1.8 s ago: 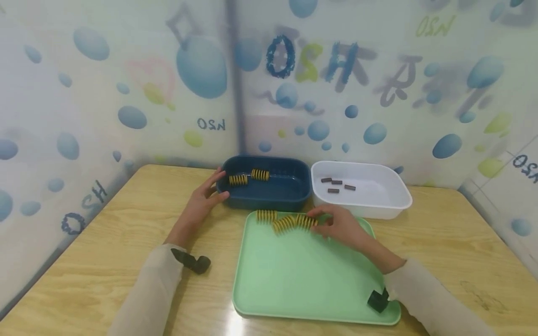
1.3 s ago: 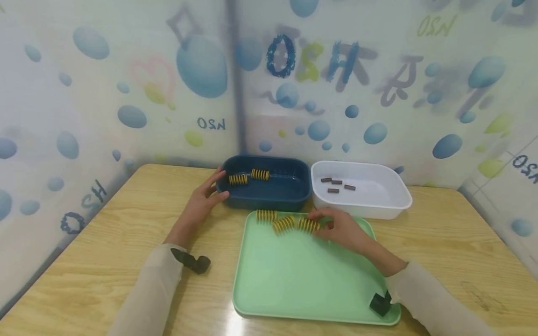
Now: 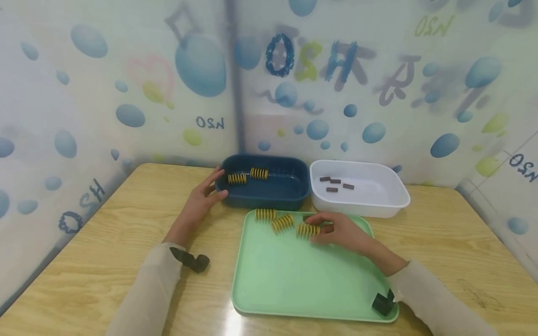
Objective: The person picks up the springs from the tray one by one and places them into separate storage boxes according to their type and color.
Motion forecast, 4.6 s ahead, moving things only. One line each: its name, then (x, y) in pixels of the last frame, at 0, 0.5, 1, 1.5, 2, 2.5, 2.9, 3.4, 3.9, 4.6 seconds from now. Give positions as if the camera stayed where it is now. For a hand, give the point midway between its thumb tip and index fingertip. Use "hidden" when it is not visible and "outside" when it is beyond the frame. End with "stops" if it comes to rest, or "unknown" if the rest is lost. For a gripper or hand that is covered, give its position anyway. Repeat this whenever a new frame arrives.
yellow coil spring: (308, 231) (309, 231) (308, 231) (308, 231) (311, 222) (304, 210) (299, 198) (292, 185) (282, 181) (273, 179)
right hand: (303, 232) (302, 233) (302, 233) (302, 233) (303, 224) (297, 214) (293, 200) (285, 187) (276, 182) (267, 179)

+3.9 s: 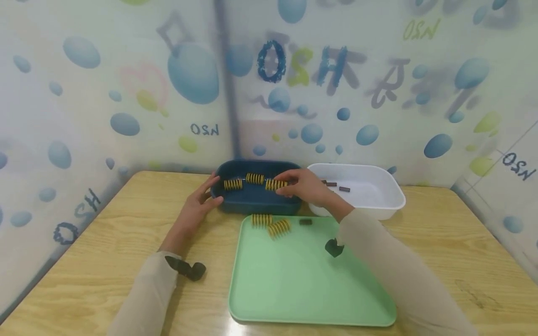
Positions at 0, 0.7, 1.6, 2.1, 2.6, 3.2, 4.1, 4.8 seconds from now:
yellow coil spring: (277, 186) (268, 183) (256, 192) (255, 191) (254, 191) (255, 186) stops
right hand: (271, 186) (263, 184) (252, 192) (252, 192) (253, 190) (268, 180) (275, 191) (278, 219)

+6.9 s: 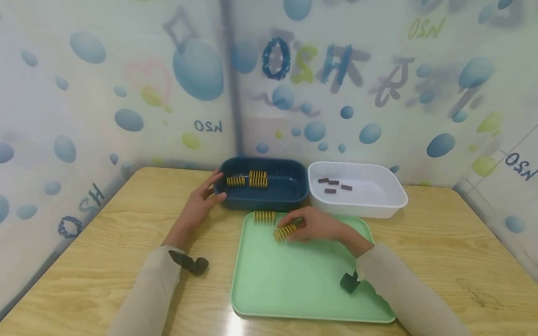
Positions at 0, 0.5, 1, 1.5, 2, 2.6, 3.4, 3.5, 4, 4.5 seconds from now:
yellow coil spring: (286, 231) (285, 233) (284, 234) (284, 231) (284, 220) (279, 199) (280, 185) (281, 184) (277, 181) (276, 183)
right hand: (278, 235) (277, 236) (276, 238) (276, 234) (275, 223) (272, 202) (272, 185) (273, 183) (269, 181) (268, 183)

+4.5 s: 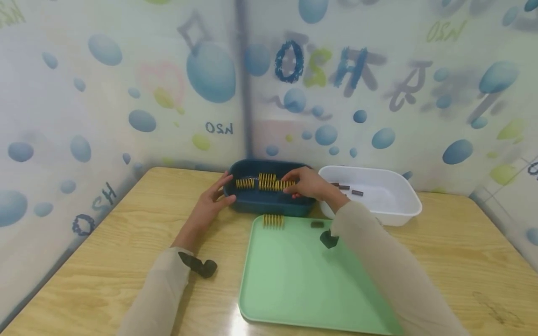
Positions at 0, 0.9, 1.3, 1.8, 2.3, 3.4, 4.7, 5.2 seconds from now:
right hand: (278, 186) (278, 188) (278, 189) (280, 184) (281, 179) (286, 175) (269, 223) (269, 226)

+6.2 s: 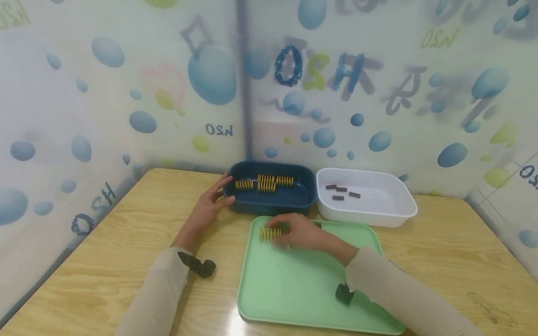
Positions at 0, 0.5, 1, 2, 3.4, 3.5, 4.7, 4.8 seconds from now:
yellow coil spring: (270, 233) (270, 235) (270, 231) (282, 193) (281, 189) stops
right hand: (263, 236) (263, 237) (264, 233) (276, 194) (279, 190) (280, 190) (280, 186) (280, 185)

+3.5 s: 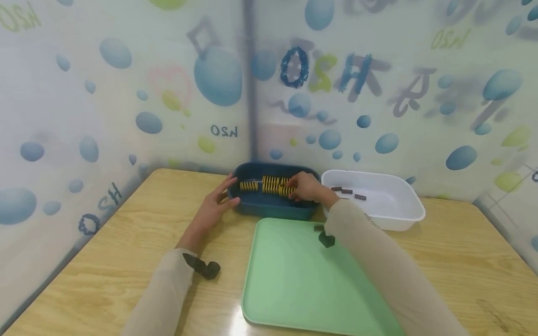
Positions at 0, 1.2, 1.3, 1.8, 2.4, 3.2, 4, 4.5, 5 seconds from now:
small brown spring: (319, 228) (319, 228) (319, 228) (319, 228) (319, 228) (319, 228) (322, 231) (325, 236) (325, 239)
right hand: (284, 192) (285, 187) (285, 187) (285, 184) (313, 191) (313, 228) (318, 234) (316, 240) (316, 242)

